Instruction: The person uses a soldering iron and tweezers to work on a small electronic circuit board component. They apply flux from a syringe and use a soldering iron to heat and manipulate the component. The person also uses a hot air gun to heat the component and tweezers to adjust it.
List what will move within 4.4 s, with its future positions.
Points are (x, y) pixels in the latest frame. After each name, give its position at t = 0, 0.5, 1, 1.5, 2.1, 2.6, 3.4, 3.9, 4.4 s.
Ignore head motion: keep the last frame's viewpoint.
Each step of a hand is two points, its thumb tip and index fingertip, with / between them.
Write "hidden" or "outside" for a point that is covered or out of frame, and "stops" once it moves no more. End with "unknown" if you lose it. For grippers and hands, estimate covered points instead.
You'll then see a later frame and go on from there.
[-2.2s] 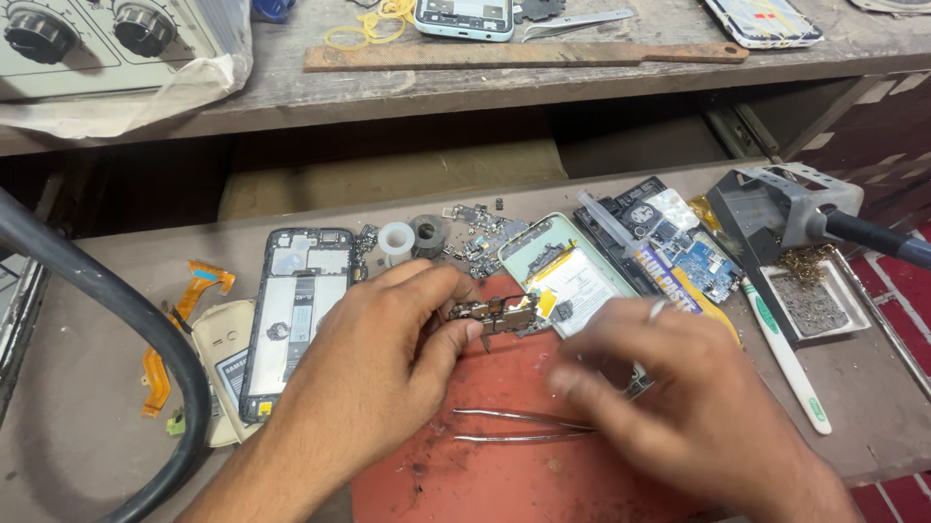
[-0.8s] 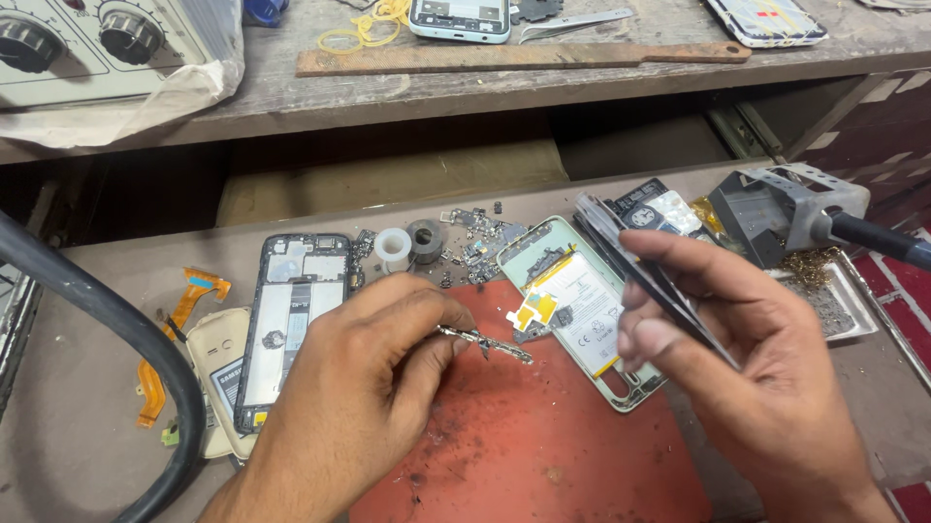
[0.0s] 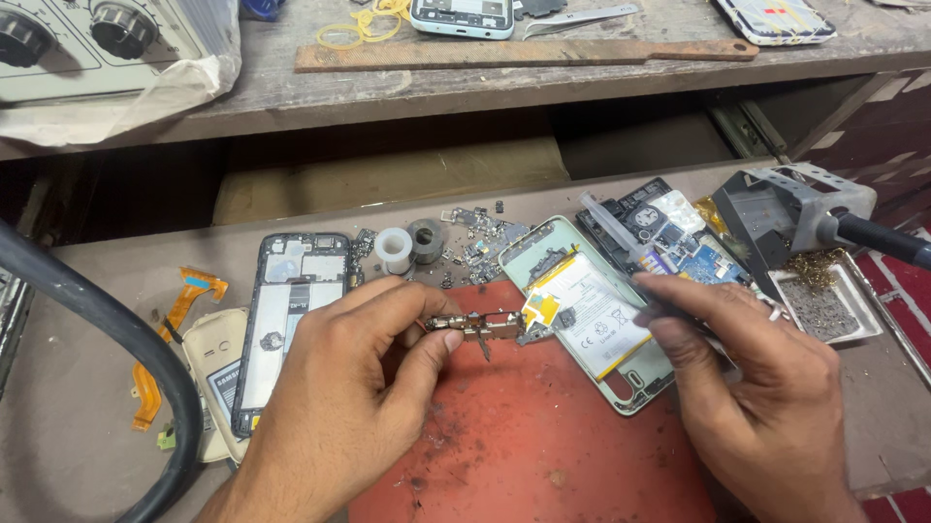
small phone circuit board: (477, 324) (479, 333) (481, 340) (498, 335) (500, 326) (507, 322) (538, 342) (551, 346) (543, 359)
dark metal tweezers: (669, 311) (603, 330) (596, 345) (600, 360) (593, 358) (586, 370) (578, 391) (596, 385) (600, 397)
left hand: (444, 341)/(455, 324) (448, 345)/(456, 328) (450, 349)/(461, 337) (447, 365)/(478, 324) (451, 340)/(472, 320) (464, 345)/(481, 319) (517, 381)/(528, 340) (531, 401)/(539, 353) (511, 383)/(529, 367)
right hand: (662, 324)/(651, 284) (624, 338)/(607, 309) (624, 350)/(600, 327) (611, 372)/(595, 348) (612, 366)/(601, 345) (593, 374)/(586, 351) (572, 399)/(562, 380) (580, 388)/(570, 369) (572, 398)/(560, 380)

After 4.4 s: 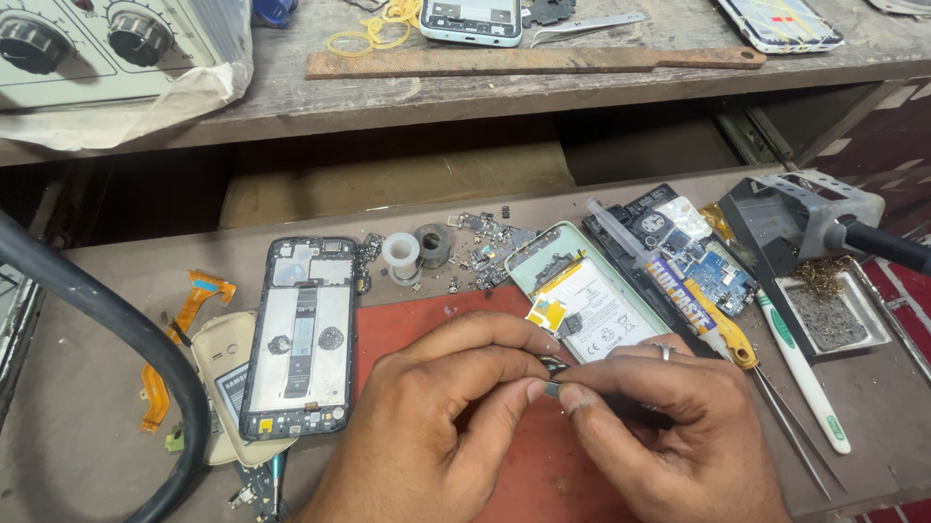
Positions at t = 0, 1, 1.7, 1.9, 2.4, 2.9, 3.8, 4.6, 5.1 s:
small phone circuit board: (551, 365) (544, 358) (540, 352) (541, 354) (535, 349) (535, 348) (532, 349) (542, 357) (539, 354)
dark metal tweezers: (608, 402) (609, 414) (611, 415) (621, 421) (631, 425) (623, 424) (623, 426) (618, 402) (618, 402)
left hand: (519, 389)/(537, 373) (514, 374)/(528, 363) (506, 378)/(532, 361) (489, 368)/(518, 358) (486, 361)/(522, 304) (488, 358)/(521, 303) (482, 362)/(515, 308) (493, 369)/(530, 326) (491, 367)/(527, 325)
right hand: (579, 404)/(567, 386) (622, 425)/(626, 398) (631, 431)/(633, 409) (638, 426)/(641, 404) (637, 431)/(635, 420) (627, 435)/(622, 421) (628, 436)/(624, 422) (628, 411)/(619, 399) (629, 412)/(615, 397)

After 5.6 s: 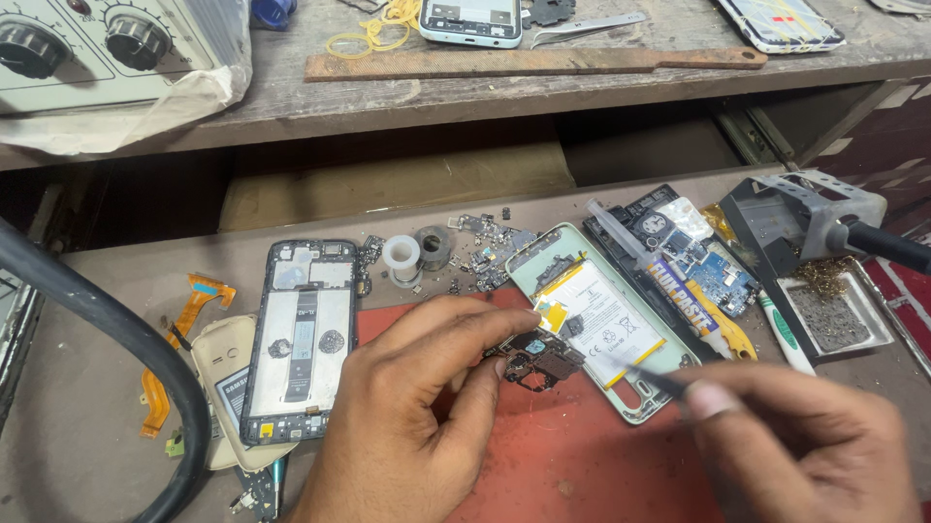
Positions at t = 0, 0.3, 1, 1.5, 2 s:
small phone circuit board: (538, 357) (537, 354) (550, 353) (553, 367) (564, 387)
dark metal tweezers: (681, 391) (663, 338) (669, 347) (676, 346) (667, 329)
left hand: (490, 368)/(525, 323) (488, 364)/(520, 314) (498, 367)/(522, 347) (511, 402)/(534, 386) (556, 467)/(555, 464)
right hand: (707, 399)/(697, 379) (683, 378)/(671, 337) (653, 384)/(653, 334) (659, 383)/(661, 328) (648, 365)/(661, 294)

